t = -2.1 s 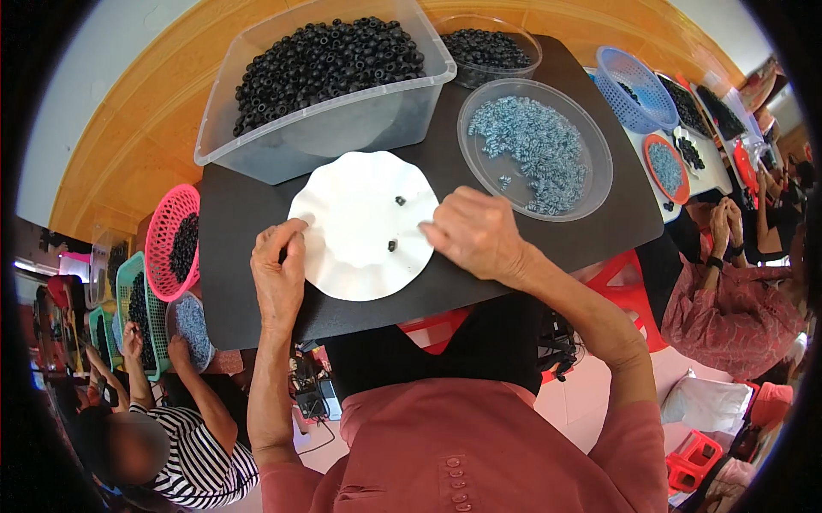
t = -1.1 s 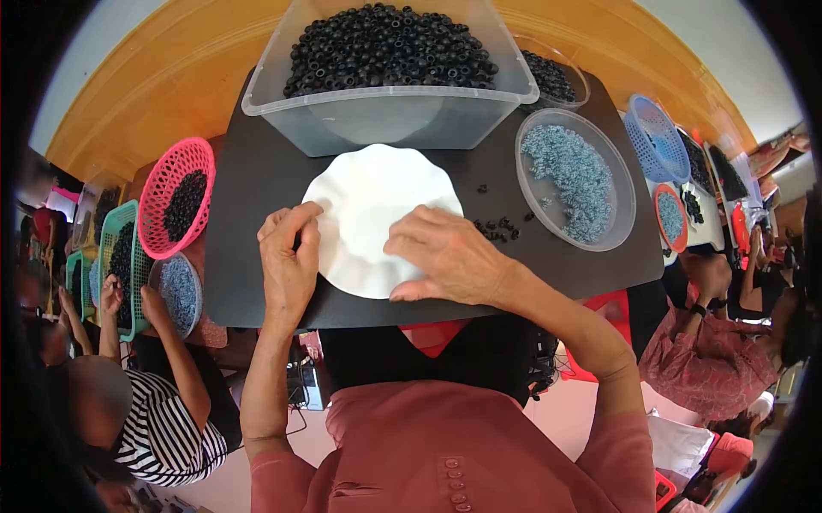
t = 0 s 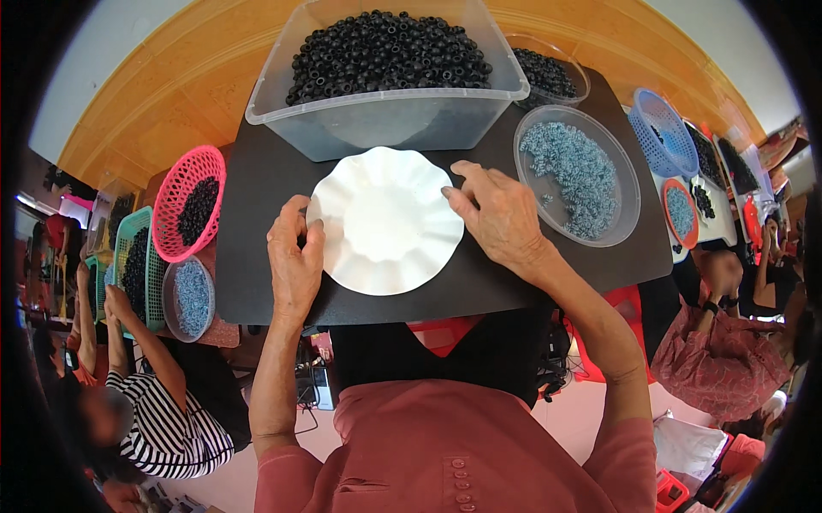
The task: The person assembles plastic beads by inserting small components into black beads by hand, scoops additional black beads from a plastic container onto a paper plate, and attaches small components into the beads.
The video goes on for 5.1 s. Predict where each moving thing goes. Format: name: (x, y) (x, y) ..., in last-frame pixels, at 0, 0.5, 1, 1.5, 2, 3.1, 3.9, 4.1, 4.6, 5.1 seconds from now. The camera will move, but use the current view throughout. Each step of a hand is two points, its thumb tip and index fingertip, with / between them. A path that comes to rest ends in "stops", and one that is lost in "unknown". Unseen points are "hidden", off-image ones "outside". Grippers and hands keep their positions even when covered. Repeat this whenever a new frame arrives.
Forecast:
white scalloped plate: (385, 221) (392, 240) outside (443, 16) (417, 44) (414, 26) (413, 39) (410, 38) (420, 28) (402, 61)
heap of black beads: hidden hidden hidden hidden (390, 53) (384, 21) (406, 36) (405, 32) (412, 14) (388, 46)
left hand: (316, 226)/(308, 204) (310, 255)/(316, 234) (245, 104)/(231, 90) (264, 98)/(276, 77) (269, 100)/(276, 81) (264, 103)/(274, 81) (262, 99)/(269, 80) (262, 95)/(272, 78) (267, 94)/(266, 80) (238, 135)/(251, 109)
right hand: (452, 194)/(462, 179) (439, 235)/(429, 226) outside (474, 6)/outside (436, 37)/(431, 34) (462, 22)/(450, 17) (470, 34)/(454, 31) (472, 36)/(456, 32) (496, 25)/(472, 27) (494, 54)/(461, 58)

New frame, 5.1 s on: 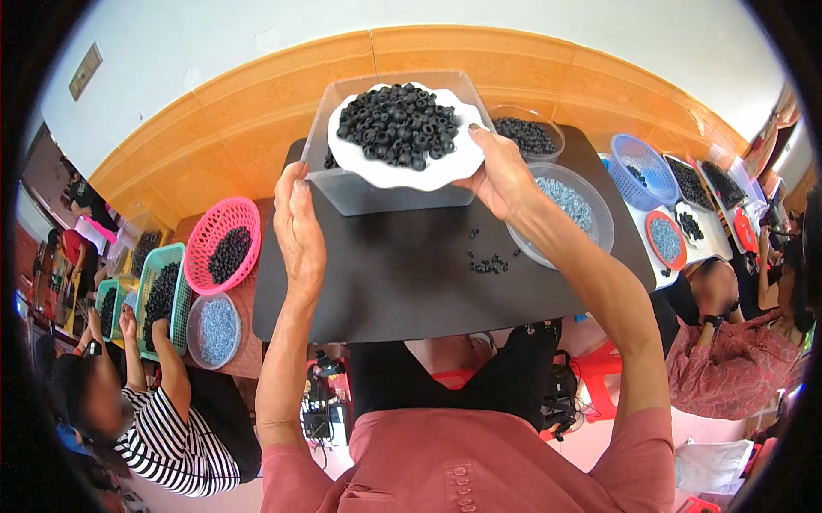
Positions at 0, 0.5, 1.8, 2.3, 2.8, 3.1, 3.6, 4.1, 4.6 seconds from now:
white scalloped plate: (408, 137) (396, 277) (401, 261) stops
heap of black beads: (398, 126) (386, 265) (391, 250) stops
left hand: (295, 183)/(300, 167) (324, 275)/(332, 249) (336, 244)/(338, 235) (340, 264)/(345, 249) (393, 309)/(399, 297) (408, 299)/(416, 291) (404, 293)/(411, 287) (405, 293)/(411, 286) (414, 287)/(416, 274)
right hand: (472, 128)/(450, 133) (458, 254)/(437, 262) (467, 281)/(456, 266) (480, 288)/(476, 279) (434, 279)/(432, 267) (436, 277)/(437, 267) (429, 282)/(428, 270) (430, 281)/(429, 267) (434, 289)/(441, 274)

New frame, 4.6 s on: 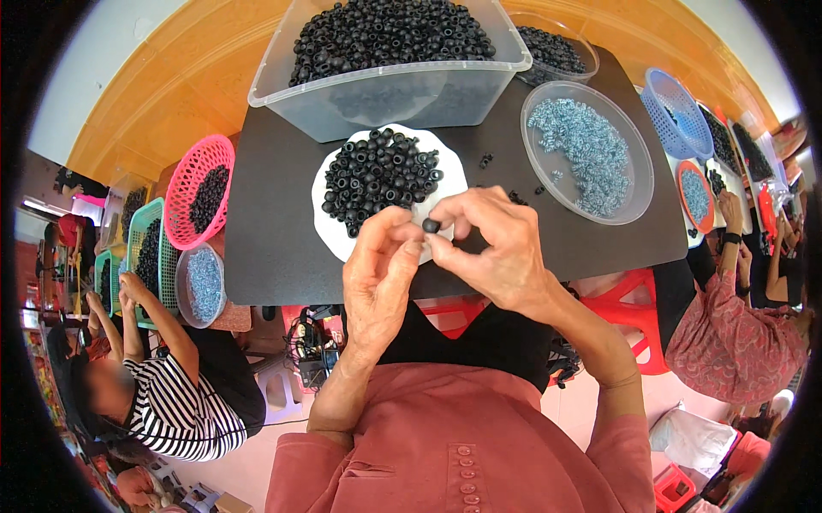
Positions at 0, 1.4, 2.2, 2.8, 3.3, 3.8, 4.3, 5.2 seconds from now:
round black bead: (430, 226) (508, 259) (499, 260) (499, 258) (497, 251) (501, 244) (506, 249) (501, 255)
small translucent blue insert: hidden hidden hidden (564, 149) (547, 176) (510, 243) (510, 248) hidden
left hand: (408, 239)/(411, 221) (497, 257)/(514, 248) (489, 259)/(503, 257) (490, 257)/(503, 256) (487, 251)/(502, 247) (487, 241)/(508, 239) (495, 249)/(511, 245) (492, 255)/(508, 249)
right hand: (435, 242)/(444, 223) (516, 269)/(518, 247) (573, 153)/(571, 145) (573, 152)/(565, 147) (558, 177)/(551, 169) (523, 244)/(517, 238) (517, 254)/(517, 250) (497, 166)/(487, 159)

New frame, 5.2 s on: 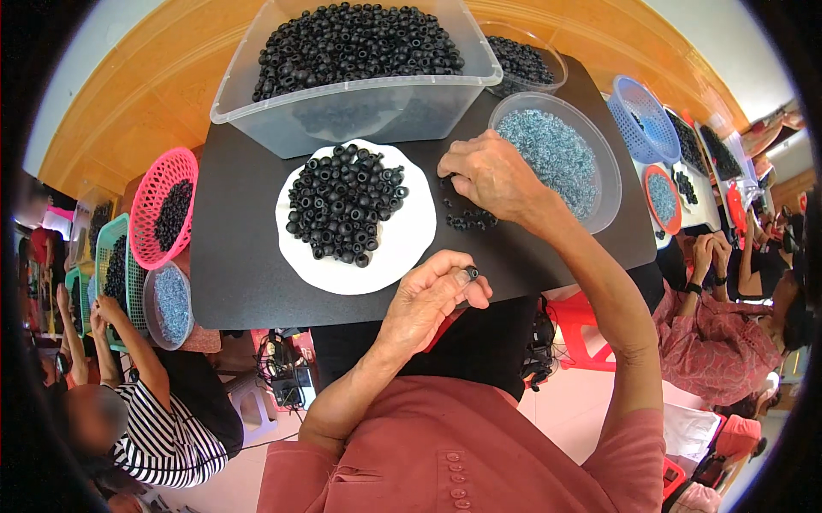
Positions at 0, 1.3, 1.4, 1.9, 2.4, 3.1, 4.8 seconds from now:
small black insert: hidden (450, 205) (451, 207) (455, 215) (469, 255) (473, 266) hidden
left hand: (460, 272)/(476, 265) (455, 265)/(470, 261) (455, 267)/(471, 261) (453, 267)/(469, 261) (444, 264)/(464, 258) (454, 269)/(471, 262) (476, 277)/(485, 283)
right hand: (463, 180)/(453, 174) (467, 206)/(456, 195) (470, 207)/(458, 197) (470, 221)/(462, 212) (481, 257)/(473, 251) (488, 270)/(482, 263) (487, 292)/(484, 274)

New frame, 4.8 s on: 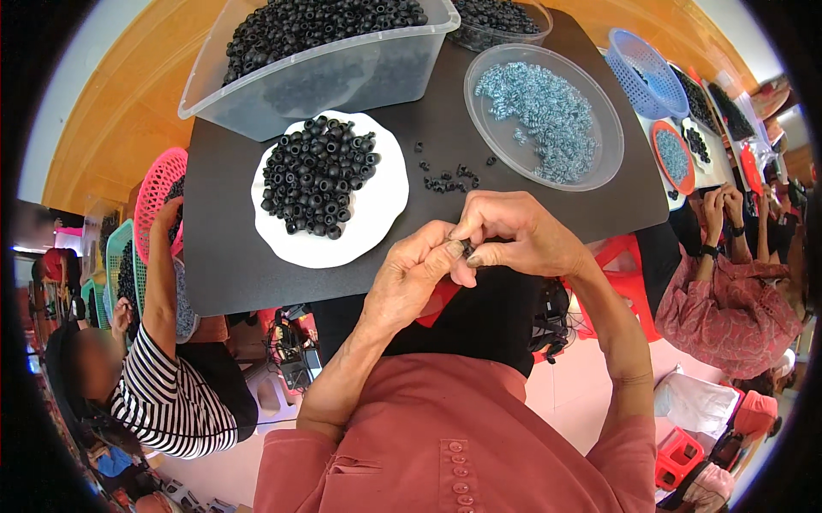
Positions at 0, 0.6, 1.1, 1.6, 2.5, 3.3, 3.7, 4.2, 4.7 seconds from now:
round black bead: hidden hidden hidden hidden (372, 159) (429, 187) (459, 229) (445, 231) (448, 235)
left hand: (458, 242)/(472, 249) (464, 243)/(475, 251) (447, 237)/(465, 251) (450, 243)/(467, 253) (448, 242)/(471, 240) (432, 227)/(453, 218) (451, 229)/(461, 212) (440, 238)/(452, 224) (439, 241)/(453, 228)
right hand: (474, 259)/(469, 239) (469, 259)/(480, 239) (466, 264)/(455, 237) (471, 261)/(465, 246) (397, 163)/(389, 153) (438, 199)/(430, 179) (467, 237)/(459, 218) (490, 249)/(492, 239) (489, 203)/(484, 178)

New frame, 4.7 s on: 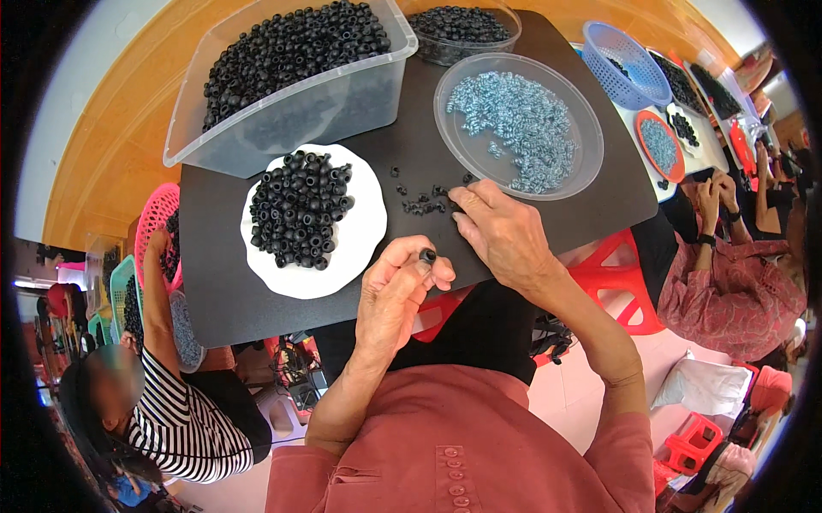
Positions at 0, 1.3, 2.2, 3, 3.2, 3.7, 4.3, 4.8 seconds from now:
small translucent blue insert: hidden (496, 161) (439, 246) hidden hidden hidden hidden hidden
small black insert: hidden hidden hidden (447, 210) (446, 214) (432, 242) (437, 246) (434, 250)
right hand: (467, 219)/(460, 195) (505, 160)/(499, 147) (456, 250)/(443, 239) (470, 214)/(460, 201) (464, 222)/(454, 210) (446, 244)/(438, 231) (451, 245)/(438, 240) (454, 253)/(441, 244)

